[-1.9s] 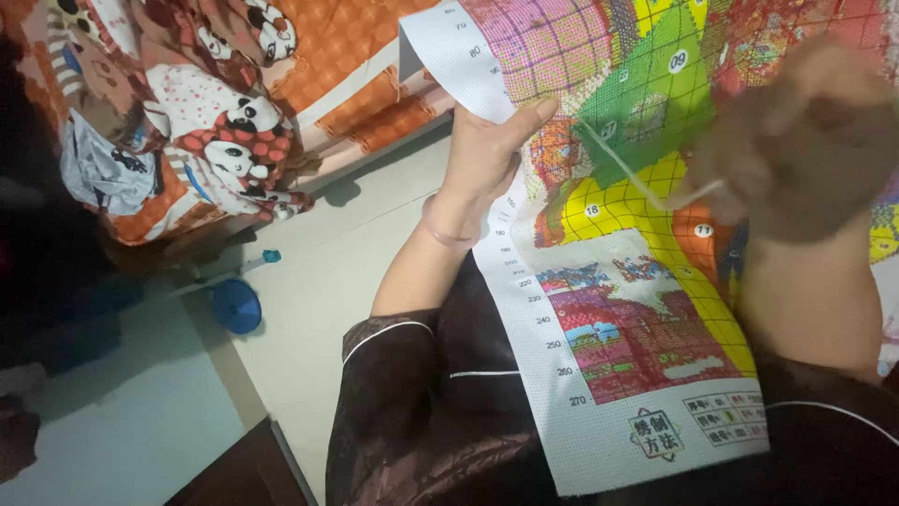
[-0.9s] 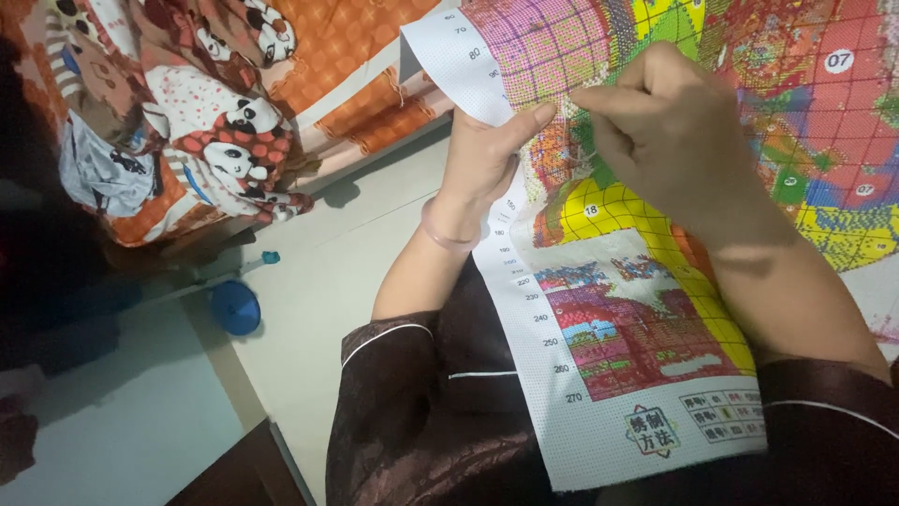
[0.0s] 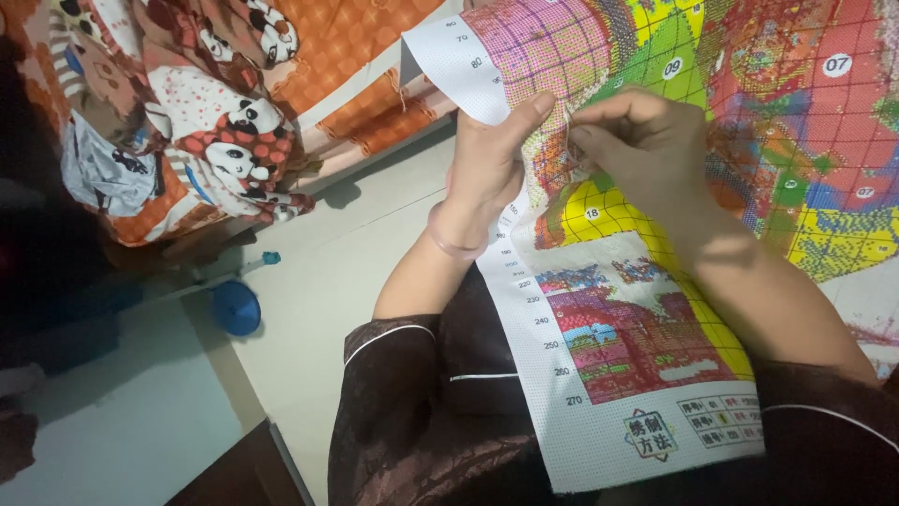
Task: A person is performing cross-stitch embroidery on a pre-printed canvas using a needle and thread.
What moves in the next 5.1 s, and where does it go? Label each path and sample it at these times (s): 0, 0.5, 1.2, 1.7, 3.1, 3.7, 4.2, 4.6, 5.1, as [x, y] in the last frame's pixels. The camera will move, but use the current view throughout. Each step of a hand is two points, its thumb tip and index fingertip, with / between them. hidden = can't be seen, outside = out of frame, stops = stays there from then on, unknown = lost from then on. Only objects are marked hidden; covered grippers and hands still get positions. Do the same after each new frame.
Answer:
needle with white thread: [569, 124] [568, 123] [570, 116] [579, 87] [724, 16] [564, 90] [563, 95] [571, 102] [577, 97]
left hand: [547, 102]/[522, 56] [548, 105]/[524, 58] [561, 115]/[545, 72] [560, 113]/[545, 77] [544, 102]/[527, 59] [546, 103]/[528, 61] [548, 110]/[534, 67] [554, 116]/[541, 74] [555, 109]/[537, 61]
right hand: [575, 129]/[574, 119] [574, 126]/[573, 123] [579, 108]/[576, 79] [594, 53]/[591, 68] [845, 15]/[829, 16] [597, 98]/[578, 88] [595, 109]/[577, 96] [610, 110]/[583, 106] [599, 99]/[591, 92]

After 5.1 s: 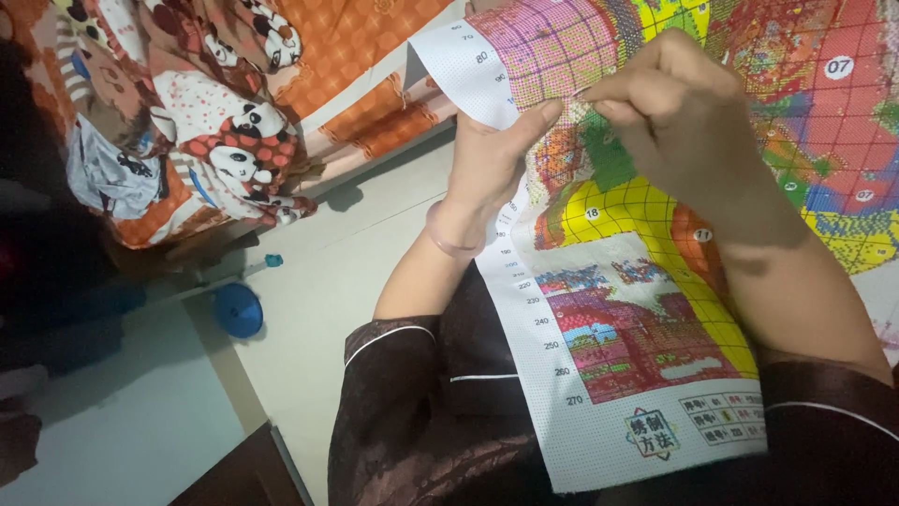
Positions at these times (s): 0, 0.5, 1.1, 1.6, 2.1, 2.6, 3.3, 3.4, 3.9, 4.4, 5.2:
needle with white thread: [577, 96] [580, 96] [582, 100] [581, 99] [547, 103] [611, 132] [728, 186] [712, 205] [585, 104] [569, 100] [573, 101]
left hand: [556, 108]/[538, 61] [561, 108]/[541, 62] [562, 113]/[542, 66] [564, 114]/[547, 66] [554, 107]/[529, 55] [555, 106]/[531, 54] [551, 99]/[529, 51] [553, 103]/[525, 48] [549, 115]/[535, 59] [549, 116]/[532, 64] [550, 104]/[527, 50]
right hand: [599, 97]/[591, 91] [610, 93]/[596, 88] [605, 96]/[597, 91] [591, 92]/[598, 87] [602, 91]/[591, 115] [554, 96]/[556, 104] [859, 142]/[809, 210] [898, 155]/[818, 165] [611, 101]/[601, 105] [600, 103]/[579, 91] [596, 104]/[589, 97]

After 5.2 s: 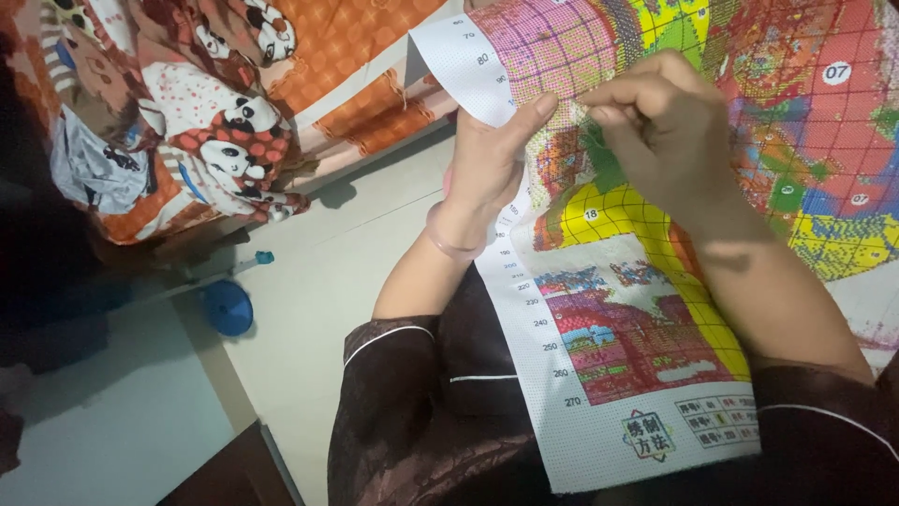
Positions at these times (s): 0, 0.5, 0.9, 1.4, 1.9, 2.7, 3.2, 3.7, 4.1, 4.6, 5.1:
needle with white thread: [575, 101] [577, 103] [577, 103] [577, 103] [552, 103] [553, 89] [534, 76] [577, 85] [608, 91] [571, 95] [571, 99]
left hand: [552, 103]/[530, 49] [554, 102]/[530, 61] [554, 103]/[532, 64] [556, 104]/[534, 70] [553, 111]/[535, 74] [548, 104]/[534, 75] [556, 107]/[542, 68] [550, 102]/[535, 76] [548, 104]/[537, 64] stops
right hand: [598, 105]/[591, 97] [602, 101]/[595, 100] [603, 104]/[596, 101] [600, 101]/[593, 99] [596, 101]/[577, 99] [548, 95]/[570, 77] [572, 58]/[556, 66] unknown

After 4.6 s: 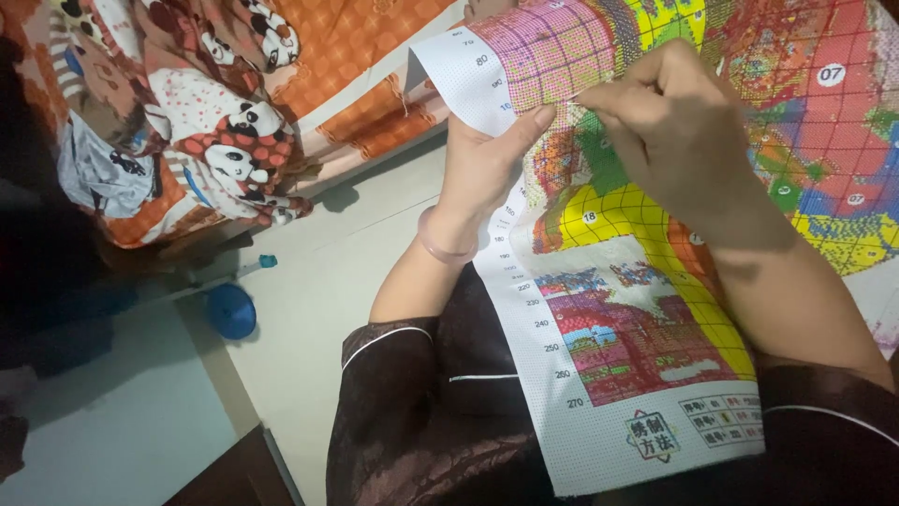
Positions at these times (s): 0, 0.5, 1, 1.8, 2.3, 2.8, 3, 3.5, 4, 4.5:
printed cross-stitch canvas: [655, 226] [656, 227] [659, 225] [659, 226] [655, 235] [650, 249] [657, 227] [652, 223] [693, 216] [693, 216]
needle with white thread: [570, 100] [570, 104] [584, 105] [583, 109] [560, 111] [584, 90] [595, 80] outside outside outside
left hand: [550, 113]/[537, 66] [550, 116]/[537, 72] [563, 115]/[546, 67] [563, 117]/[542, 71] [560, 117]/[545, 80] [547, 117]/[533, 88] [541, 102]/[523, 63] [513, 94]/[496, 52] [675, 83]/[667, 11] outside
right hand: [607, 101]/[587, 94] [603, 108]/[582, 95] [605, 95]/[600, 97] [608, 97]/[598, 96] [585, 111]/[580, 106] [540, 115]/[536, 117] [633, 49]/[621, 58] outside outside outside

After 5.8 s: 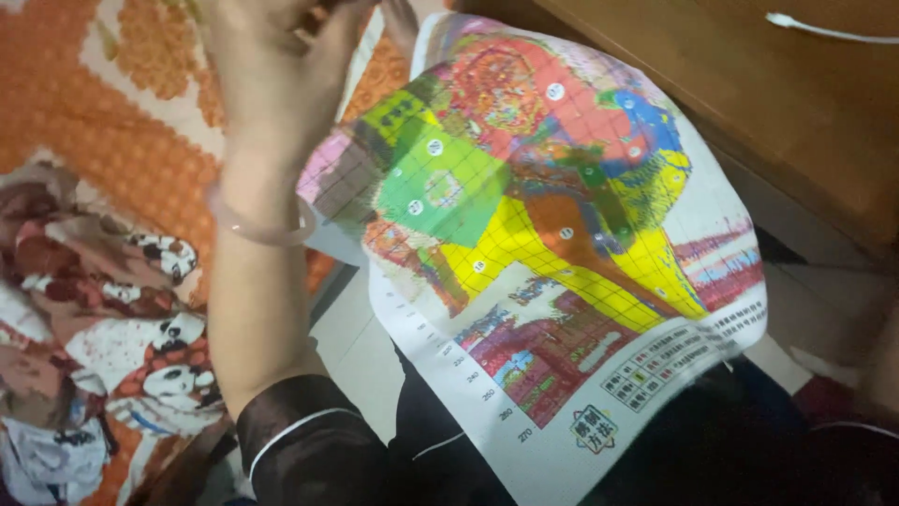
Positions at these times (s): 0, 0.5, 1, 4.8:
needle with white thread: hidden hidden outside [361, 184]
left hand: outside/[397, 37] outside/[452, 37] [542, 1]/outside [351, 189]/[346, 186]

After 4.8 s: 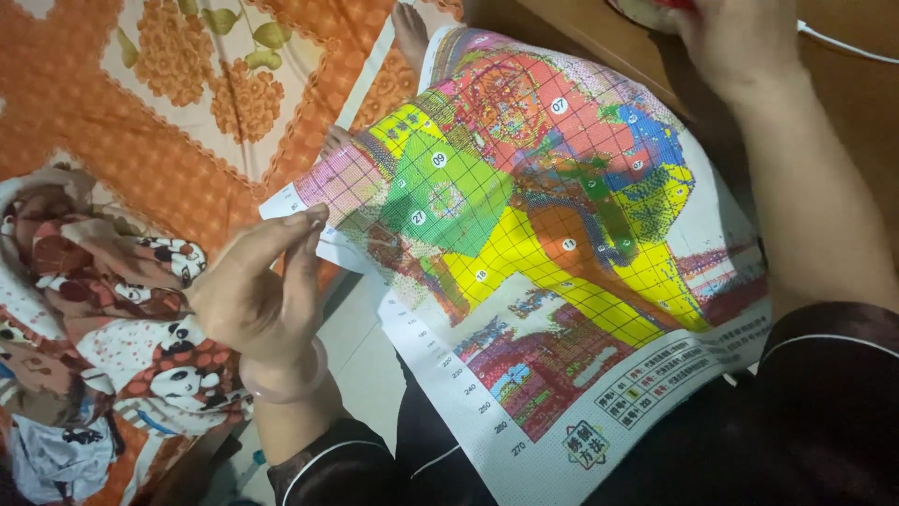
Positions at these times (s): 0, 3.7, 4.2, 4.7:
needle with white thread: [320, 218] [297, 145] [291, 151] hidden
left hand: [312, 223]/[304, 221] [211, 175]/[211, 180] unknown

